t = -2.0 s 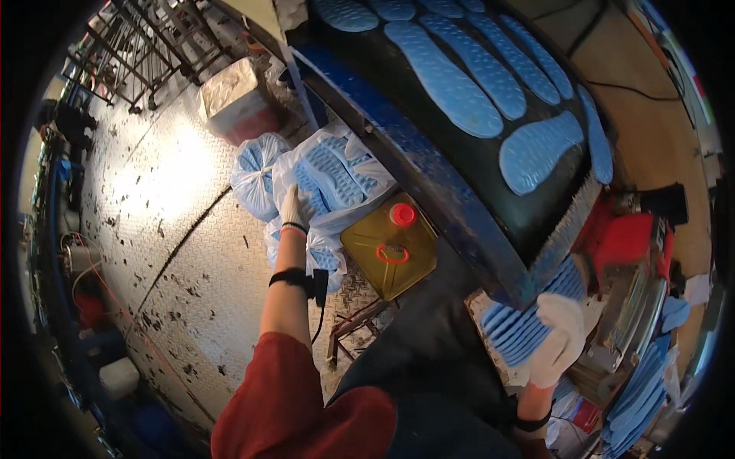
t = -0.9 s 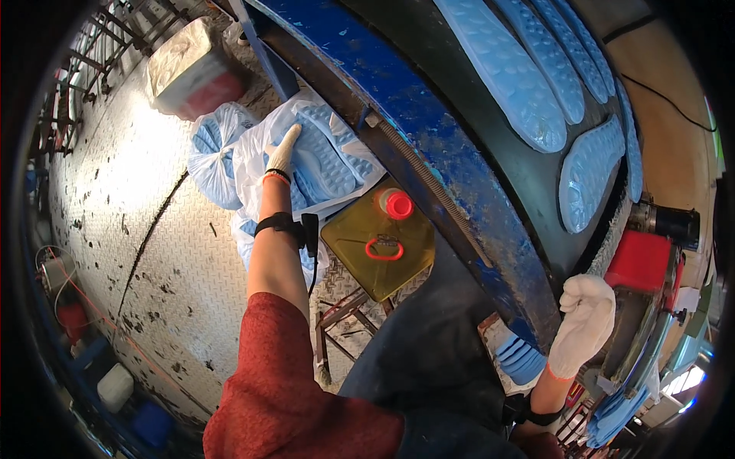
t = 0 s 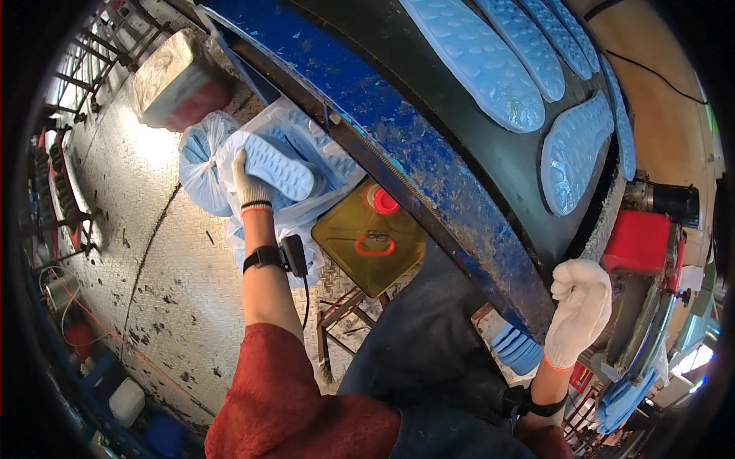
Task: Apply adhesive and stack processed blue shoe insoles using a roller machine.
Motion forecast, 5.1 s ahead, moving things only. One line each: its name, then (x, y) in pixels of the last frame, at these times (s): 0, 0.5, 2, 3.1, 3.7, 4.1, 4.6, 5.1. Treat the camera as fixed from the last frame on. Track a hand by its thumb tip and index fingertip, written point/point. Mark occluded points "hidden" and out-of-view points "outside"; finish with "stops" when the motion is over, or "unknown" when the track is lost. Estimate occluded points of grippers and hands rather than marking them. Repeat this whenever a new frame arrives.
stack of blue insoles: (277, 169) (296, 258) (578, 442) (554, 361) (561, 352) (567, 361) stops
left hand: (242, 152)/(254, 143) (246, 252)/(252, 221) (578, 429)/(604, 360) (567, 338)/(566, 312) (562, 352)/(582, 337) (580, 357)/(597, 329) (600, 260)/(617, 208) (575, 200)/(576, 159)
right hand: (603, 286)/(570, 270) (585, 272)/(562, 255) (523, 435)/(548, 438) (558, 372)/(568, 346) (557, 354)/(568, 348) outside/(567, 451) unknown

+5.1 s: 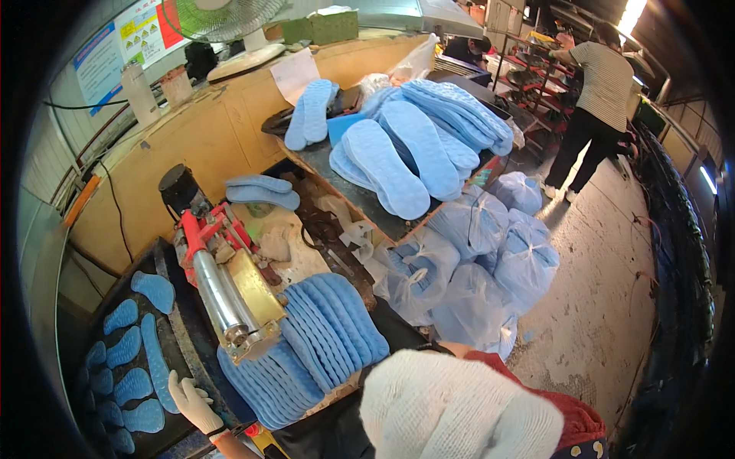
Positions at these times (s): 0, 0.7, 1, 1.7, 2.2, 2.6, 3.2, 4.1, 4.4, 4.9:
right hand: outside outside outside outside outside (425, 425)/outside (409, 362)/(425, 377) (392, 363)/(397, 376) (386, 365)/(385, 377) (333, 331)/(342, 340)

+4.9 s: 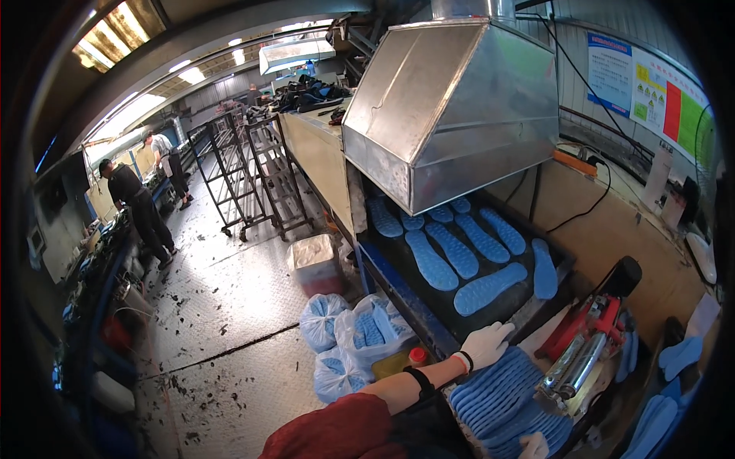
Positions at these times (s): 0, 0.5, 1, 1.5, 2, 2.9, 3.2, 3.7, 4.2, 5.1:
left hand: (506, 342)/(512, 326) (494, 326)/(497, 316) (509, 342)/(511, 326) (509, 341)/(511, 327) (512, 342)/(515, 328) (511, 342)/(517, 313) (511, 343)/(516, 313) (512, 342)/(517, 313) (514, 343)/(515, 331) (506, 333)/(506, 321)
right hand: (537, 437)/(525, 442) (517, 427)/(513, 433) (529, 432)/(527, 438) (530, 429)/(528, 436) (533, 426)/(528, 433) (533, 431)/(529, 438) (532, 431)/(527, 440) (532, 431)/(528, 439) (531, 434)/(524, 441) (517, 422)/(511, 432)

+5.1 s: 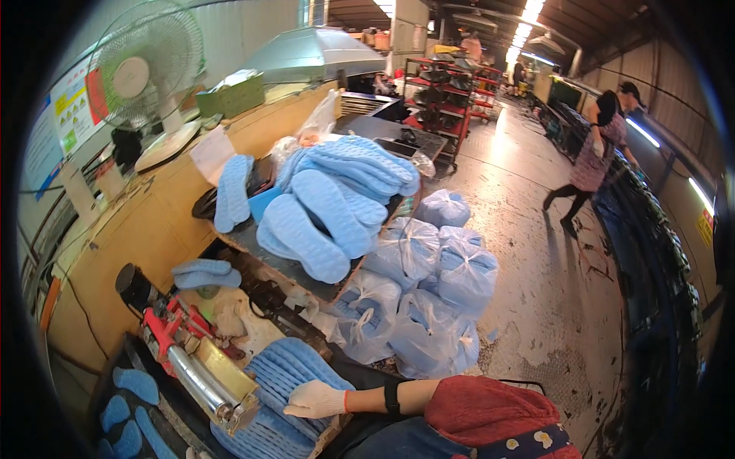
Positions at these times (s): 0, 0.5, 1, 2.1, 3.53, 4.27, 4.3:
left hand: (202, 450)/(191, 447) (210, 451)/(200, 447) (197, 441)/(182, 438) (165, 403)/(141, 415) (218, 451)/(204, 443) (244, 454)/(219, 440) (241, 453)/(217, 439)
right hand: (290, 412)/(303, 408) (303, 402)/(317, 404) (300, 403)/(313, 404) (302, 410)/(312, 409) (292, 412)/(309, 409) (312, 424)/(316, 418) (310, 422)/(313, 416)

